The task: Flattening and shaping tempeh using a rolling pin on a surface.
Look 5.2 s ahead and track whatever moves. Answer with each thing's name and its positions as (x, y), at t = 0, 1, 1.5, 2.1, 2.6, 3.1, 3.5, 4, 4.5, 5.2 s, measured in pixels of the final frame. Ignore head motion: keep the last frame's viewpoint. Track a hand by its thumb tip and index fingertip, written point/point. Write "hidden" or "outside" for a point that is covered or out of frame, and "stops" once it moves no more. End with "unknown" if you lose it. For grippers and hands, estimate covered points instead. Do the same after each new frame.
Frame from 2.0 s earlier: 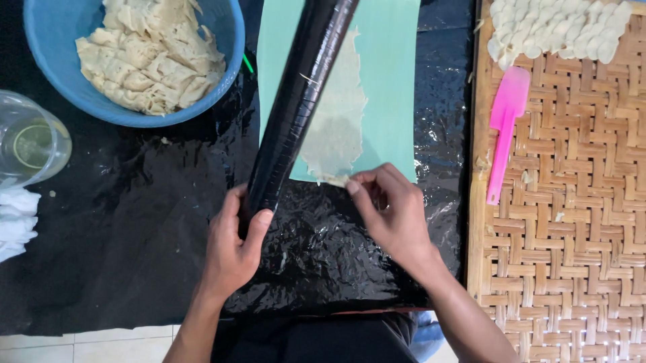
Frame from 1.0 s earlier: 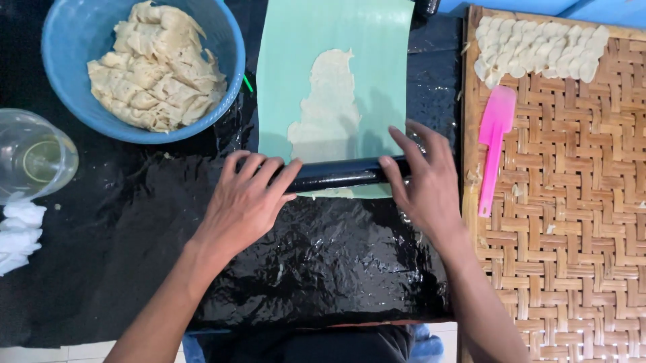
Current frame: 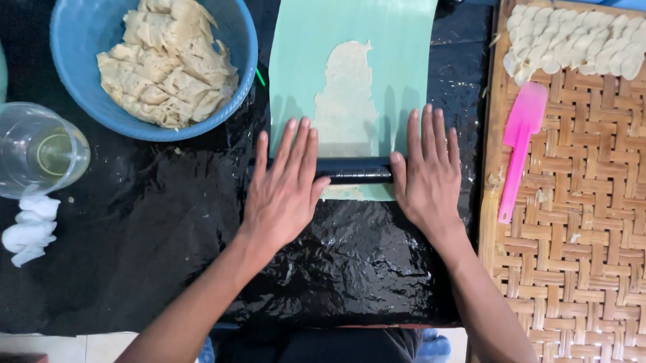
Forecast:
black rolling pin: (349, 170) (352, 171) (351, 181) (355, 211) (351, 195) (344, 166) (350, 187) (349, 148) (351, 144) (351, 158)
left hand: (328, 176)/(309, 127) (304, 178)/(316, 150) (312, 193)/(322, 163) (306, 244)/(323, 216) (312, 217)/(313, 185) (318, 154)/(293, 115) (322, 200)/(296, 152) (326, 99)/(299, 51) (330, 108)/(307, 68) (326, 156)/(301, 110)
right hand: (397, 151)/(417, 111) (396, 170)/(426, 131) (394, 173)/(414, 138) (389, 233)/(411, 200) (390, 199)/(398, 171) (385, 138)/(391, 105) (384, 185)/(402, 145) (392, 96)/(409, 60) (397, 108)/(411, 75) (395, 156)/(422, 118)

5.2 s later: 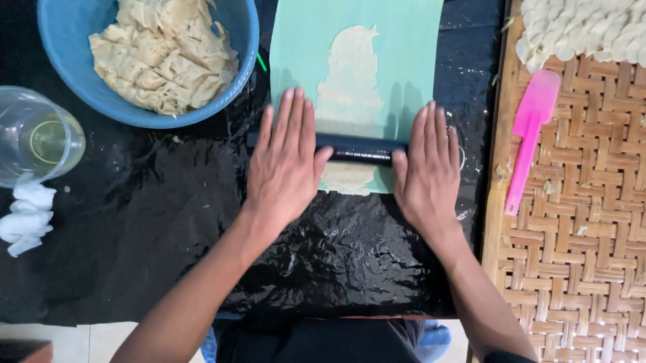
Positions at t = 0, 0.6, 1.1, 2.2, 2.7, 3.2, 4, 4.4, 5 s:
black rolling pin: (355, 149) (353, 173) (351, 193) (348, 231) (349, 242) stops
torn scrap of dough: hidden hidden hidden hidden (345, 204) (348, 198) (341, 204) (332, 205) (321, 208)
left hand: (330, 147)/(304, 99) (327, 125)/(298, 81) (324, 206)/(305, 158) (308, 259)/(301, 225) (309, 254)/(312, 223) (323, 254)/(314, 220) stops
right hand: (401, 148)/(429, 108) (407, 123)/(426, 92) (400, 195)/(425, 158) (414, 254)/(417, 240) (396, 201)/(397, 187) (384, 199)/(379, 187) (371, 214)/(349, 207) (357, 202)/(329, 194) (344, 211)/(320, 205)

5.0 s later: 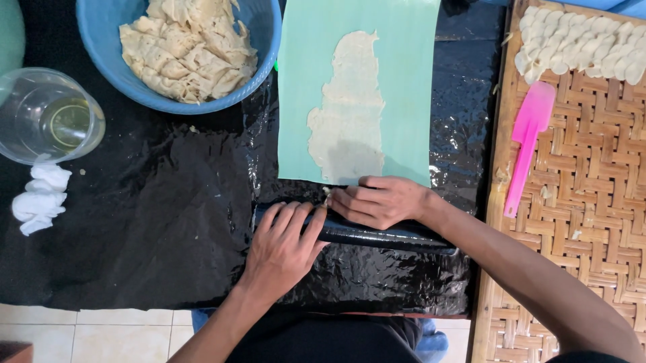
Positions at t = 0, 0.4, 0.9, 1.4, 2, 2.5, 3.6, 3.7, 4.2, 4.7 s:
black rolling pin: (355, 229) (357, 230) (360, 228) (359, 228) (367, 208) (360, 170) (358, 178) (357, 183) (355, 174) (352, 136)
torn scrap of dough: (329, 198) (383, 171) (389, 159) (388, 164) (393, 163) hidden hidden hidden hidden hidden
left hand: (326, 241)/(320, 209) (326, 241)/(323, 207) (330, 240)/(324, 205) (331, 240)/(325, 205) (335, 220)/(333, 183) (340, 187)/(337, 151) (335, 203)/(332, 157) (317, 207)/(331, 170) (330, 188)/(335, 158) (351, 115)/(328, 75)
right hand: (351, 203)/(329, 195) (389, 182)/(385, 168) (393, 172)/(395, 152) (398, 183)/(396, 171) (406, 174)/(403, 156) (421, 162)/(425, 137) (416, 187)/(446, 148) (414, 203)/(444, 166) (417, 191)/(437, 154) (417, 114)/(433, 84)

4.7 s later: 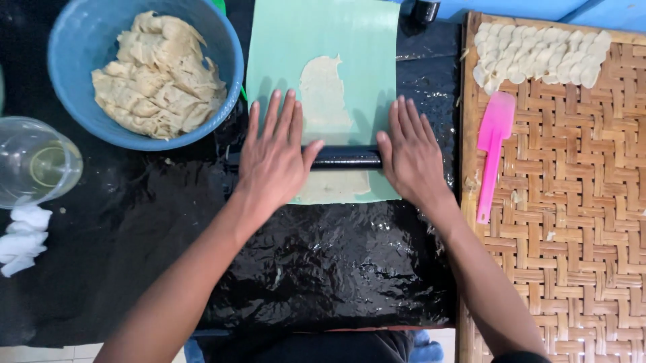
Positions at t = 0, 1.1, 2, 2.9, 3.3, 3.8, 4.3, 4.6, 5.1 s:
black rolling pin: (325, 157) (294, 138) stops
pink spatula: (493, 150) (498, 148) (119, 115) outside (121, 42) (130, 69) (287, 193) (314, 198) (297, 209)
small dollop of dough: hidden hidden hidden hidden hidden (193, 11) (344, 149) (379, 168) (362, 183)
left hand: (320, 140)/(297, 103) (297, 157)/(283, 121) (130, 100)/(120, 88) (155, 14)/(147, 4) (172, 26)/(163, 26) (152, 27)/(143, 51) (294, 197)/(291, 178) (318, 206)/(344, 176) (297, 217)/(326, 189)
right hand: (383, 134)/(396, 104) (490, 166)/(514, 164) (230, 120)/(258, 85) (206, 118)/(251, 83) (208, 122)/(248, 83) (206, 116)/(252, 81) (410, 171)/(416, 158) (390, 197)/(400, 180) (380, 199)/(391, 182)

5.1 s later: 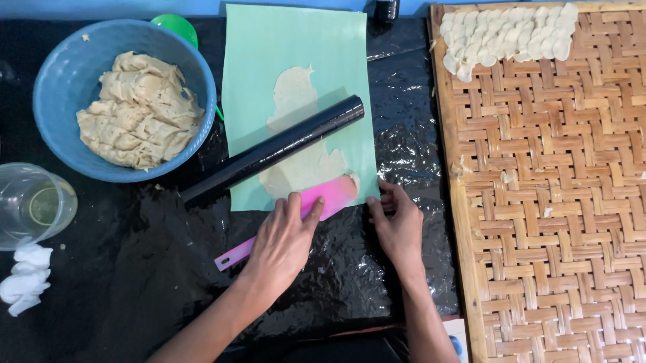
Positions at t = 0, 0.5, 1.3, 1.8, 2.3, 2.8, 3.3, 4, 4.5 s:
black rolling pin: (275, 150) (275, 150) (275, 169) (308, 202) (310, 179) (309, 176) (315, 195) stops
pink spatula: (291, 219) (249, 197) (244, 113) stops
left hand: (291, 227)/(316, 195) (258, 204)/(282, 163) (293, 177)/(286, 143) (328, 210)/(334, 180) (348, 161)/(339, 125) (319, 195)/(313, 161) (328, 211)/(322, 177) (303, 214)/(332, 185) (335, 207)/(323, 166)
right hand: (371, 199)/(380, 181) (370, 196)/(377, 180) (377, 208)/(382, 191) (376, 179)/(377, 151) (381, 134)/(394, 105) (378, 155)/(375, 144) (379, 188)/(381, 160) (385, 214)/(392, 180) (378, 203)/(391, 164)

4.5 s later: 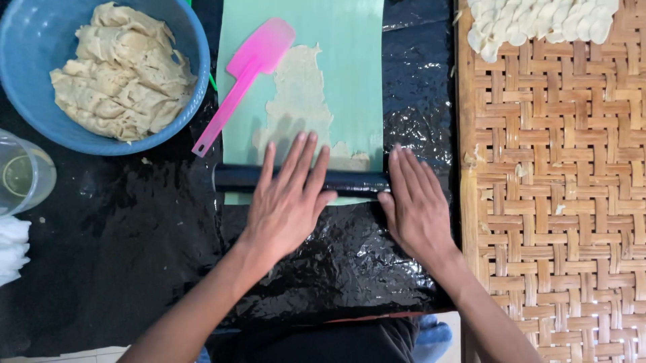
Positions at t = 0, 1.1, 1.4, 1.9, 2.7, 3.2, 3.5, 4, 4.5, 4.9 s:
black rolling pin: (311, 182) (308, 134) (300, 176) (303, 158) (304, 130) (308, 133) (310, 157) (311, 156) (312, 181) (313, 145)
left hand: (334, 192)/(324, 147) (329, 157)/(325, 118) (330, 191)/(325, 152) (341, 149)/(321, 103) (342, 146)/(336, 110) (353, 159)/(352, 106) (347, 213)/(346, 164) (328, 172)/(331, 139) (311, 198)/(329, 162) (348, 120)/(333, 78)
right hand: (380, 190)/(397, 149) (414, 64)/(404, 64) (390, 173)/(393, 148) (386, 148)/(402, 113) (413, 57)/(401, 63) (389, 115)/(402, 78) (384, 185)/(403, 142) (403, 156)/(404, 137) (384, 191)/(392, 154) (386, 115)/(395, 79)

